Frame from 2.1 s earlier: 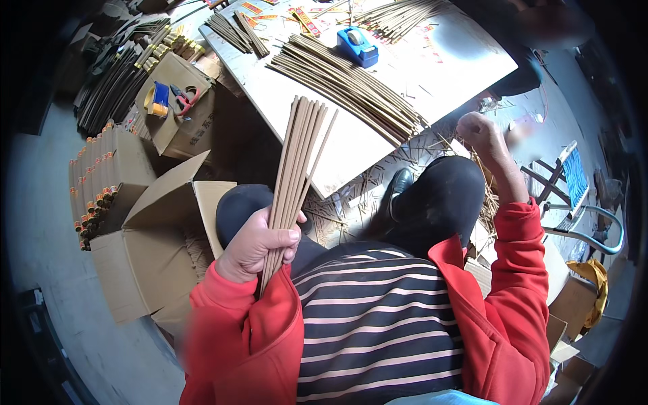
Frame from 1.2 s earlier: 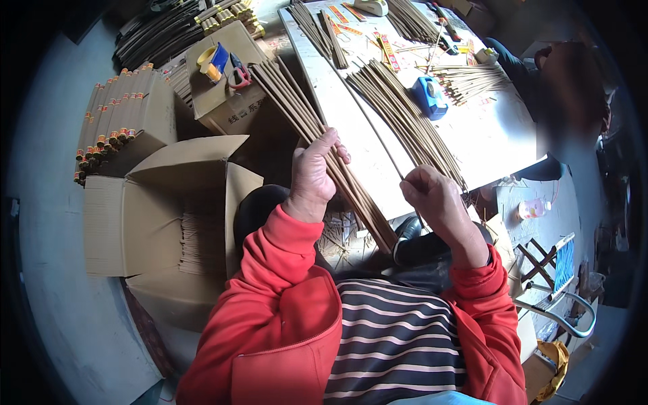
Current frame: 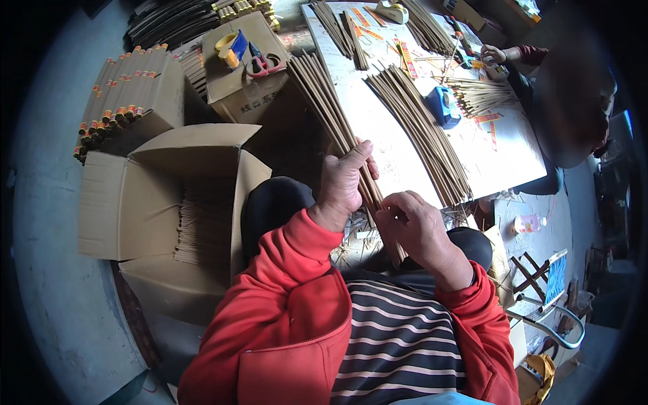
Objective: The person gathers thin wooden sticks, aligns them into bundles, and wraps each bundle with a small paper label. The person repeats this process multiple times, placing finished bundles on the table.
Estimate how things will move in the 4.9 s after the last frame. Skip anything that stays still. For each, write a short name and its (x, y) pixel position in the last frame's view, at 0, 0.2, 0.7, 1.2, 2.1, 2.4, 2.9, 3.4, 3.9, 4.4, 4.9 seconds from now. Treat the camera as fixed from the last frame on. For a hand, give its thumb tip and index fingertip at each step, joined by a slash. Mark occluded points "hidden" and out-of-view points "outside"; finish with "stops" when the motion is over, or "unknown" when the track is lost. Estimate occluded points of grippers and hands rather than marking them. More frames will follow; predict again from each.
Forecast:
bundle of thin wooden sticks: (351, 157) (367, 163) (376, 167) (372, 169) (373, 165) (361, 156) (339, 145) (336, 142) (335, 141) (329, 143) (323, 146)
single thin wooden stick: hidden hidden hidden hidden hidden hidden hidden hidden hidden (404, 125) (360, 128)
left hand: (368, 144)/(363, 144) (386, 153)/(382, 156) (396, 171)/(385, 167) (373, 147)/(383, 155) (376, 141)/(376, 145) (365, 137)/(364, 140) (345, 128)/(345, 133) (341, 127)/(341, 130) (341, 127)/(341, 129) unknown
right hand: (384, 215)/(389, 206) (380, 158)/(386, 150) (370, 137)/(378, 140) (378, 129)/(376, 133) (516, 218)/(518, 218) (435, 169)/(439, 170) (419, 155)/(423, 156) (420, 143)/(426, 145) (418, 140)/(424, 141) (422, 137)/(425, 139) (375, 156)/(380, 158)

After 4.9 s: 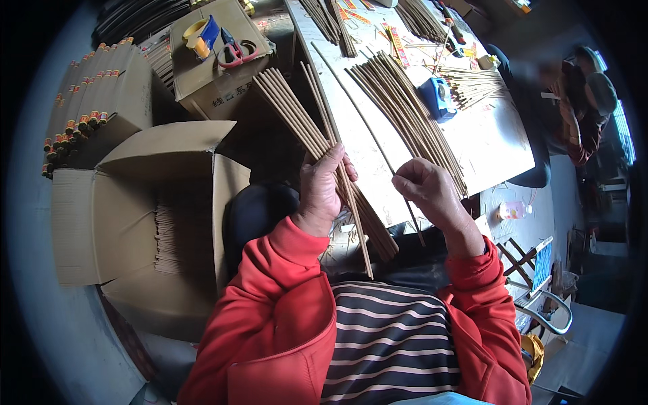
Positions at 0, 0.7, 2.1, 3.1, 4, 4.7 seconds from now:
bundle of thin wooden sticks: (329, 164) (314, 168) (471, 296) (510, 301) (592, 215) (576, 206)
single thin wooden stick: (376, 142) (326, 154) hidden hidden hidden hidden
left hand: (338, 145)/(337, 147) (331, 156)/(327, 151) (510, 241)/(500, 231) (550, 265)/(558, 238) unknown
right hand: (395, 180)/(399, 180) (337, 216)/(342, 188) (448, 345)/(448, 316) (477, 340)/(471, 326) (533, 241)/(537, 221) (515, 251)/(516, 225)

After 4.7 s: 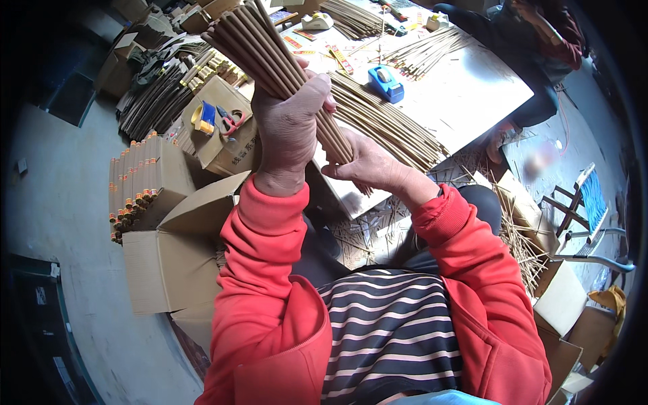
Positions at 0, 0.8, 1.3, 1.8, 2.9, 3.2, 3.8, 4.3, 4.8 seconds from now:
bundle of thin wooden sticks: (309, 106) (305, 200) (299, 204) (305, 192) (298, 203) (298, 200) (304, 213) (299, 214) (287, 200)
left hand: (323, 78)/(306, 61) (279, 152)/(273, 144) (269, 155)/(269, 145) (285, 149)/(278, 147) (274, 160)/(270, 159) (281, 162)/(278, 166) (287, 173)/(284, 175) (283, 176)/(281, 178) (276, 170)/(273, 170)
right hand: (326, 172)/(331, 153) (332, 253)/(338, 239) (323, 259)/(331, 246) (333, 236)/(341, 225) (330, 244)/(336, 235) (331, 243)/(336, 233) (328, 257)/(331, 247) (316, 255)/(321, 246) (304, 234)/(309, 228)

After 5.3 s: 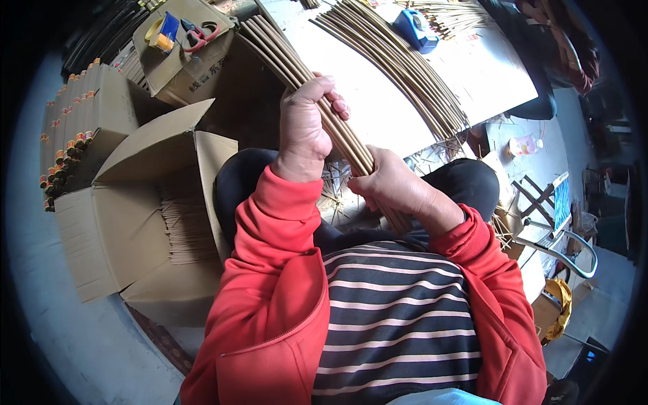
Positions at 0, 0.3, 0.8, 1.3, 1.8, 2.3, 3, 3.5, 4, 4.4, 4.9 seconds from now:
bundle of thin wooden sticks: (334, 122) (307, 125) (274, 129) (281, 139) (299, 135) (302, 136) (303, 136) (304, 139) (307, 137) (306, 134) (310, 132)
left hand: (330, 78)/(322, 78) (298, 78)/(299, 78) (267, 93)/(268, 84) (275, 102)/(273, 96) (294, 99)/(291, 97) (298, 99)/(296, 90) (297, 96)/(296, 94) (299, 100)/(295, 96) (299, 96)/(295, 98) stops
right hand: (351, 184)/(356, 174) (323, 189)/(330, 181) (290, 193)/(298, 183) (298, 198)/(306, 189) (317, 196)/(322, 186) (320, 199)/(321, 190) (320, 195)/(325, 184) (319, 199)/(322, 192) (318, 192)/(323, 185) (321, 193)/(326, 185) (328, 187)/(332, 178)

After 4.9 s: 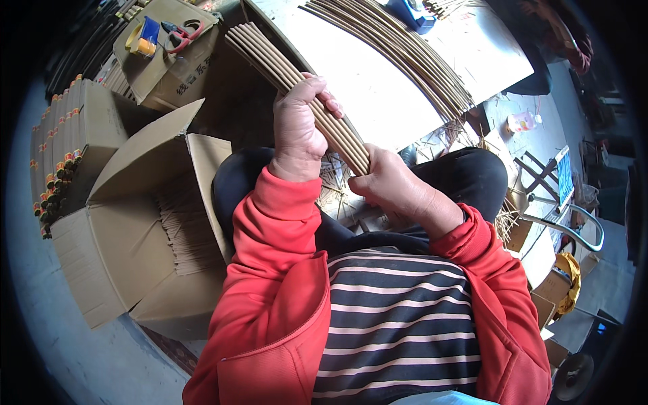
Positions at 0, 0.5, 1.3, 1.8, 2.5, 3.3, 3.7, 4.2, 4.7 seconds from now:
bundle of thin wooden sticks: (330, 122) (330, 120) (300, 116) (258, 115) (291, 109) (306, 127) (306, 121) (296, 125) (307, 118)
single thin wooden stick: hidden hidden hidden (375, 131) (366, 70) stops
left hand: (321, 78)/(314, 80) (333, 84)/(323, 86) (267, 66)/(286, 83) (211, 71)/(229, 85) (281, 63)/(280, 79) (292, 73)/(290, 81) (294, 78)/(289, 79) (288, 78)/(281, 77) (307, 81)/(305, 83)
right hand: (355, 183)/(357, 172) (359, 176)/(362, 163) (359, 160)/(371, 157) (439, 193)/(445, 192) (316, 153)/(329, 126) (333, 193)/(340, 180) (336, 182)/(342, 171) (330, 184)/(339, 173) (331, 181)/(338, 176)

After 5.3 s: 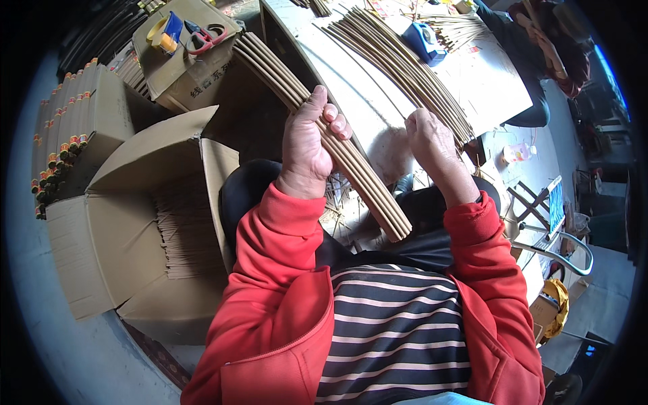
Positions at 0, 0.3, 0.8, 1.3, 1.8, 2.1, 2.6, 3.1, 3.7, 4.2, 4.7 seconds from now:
bundle of thin wooden sticks: (329, 137) (333, 137) (330, 139) (335, 140) (318, 134) (327, 133) (604, 99) hidden hidden (628, 243) hidden
single thin wooden stick: (391, 99) (353, 132) hidden hidden hidden hidden hidden hidden hidden hidden hidden
left hand: (315, 86)/(323, 100) (306, 86)/(324, 102) (294, 91)/(324, 103) (328, 96)/(328, 106) (307, 88)/(299, 95) (325, 84)/(313, 88) unknown
right hand: (408, 124)/(414, 123) (379, 169)/(378, 149) (367, 186)/(361, 159) (363, 195)/(367, 159) (360, 189)/(370, 179) (366, 198)/(377, 186) (554, 120)/(559, 83) (581, 143)/(585, 115) (578, 157)/(579, 142) (569, 293)/(567, 274) (572, 245)/(571, 222)

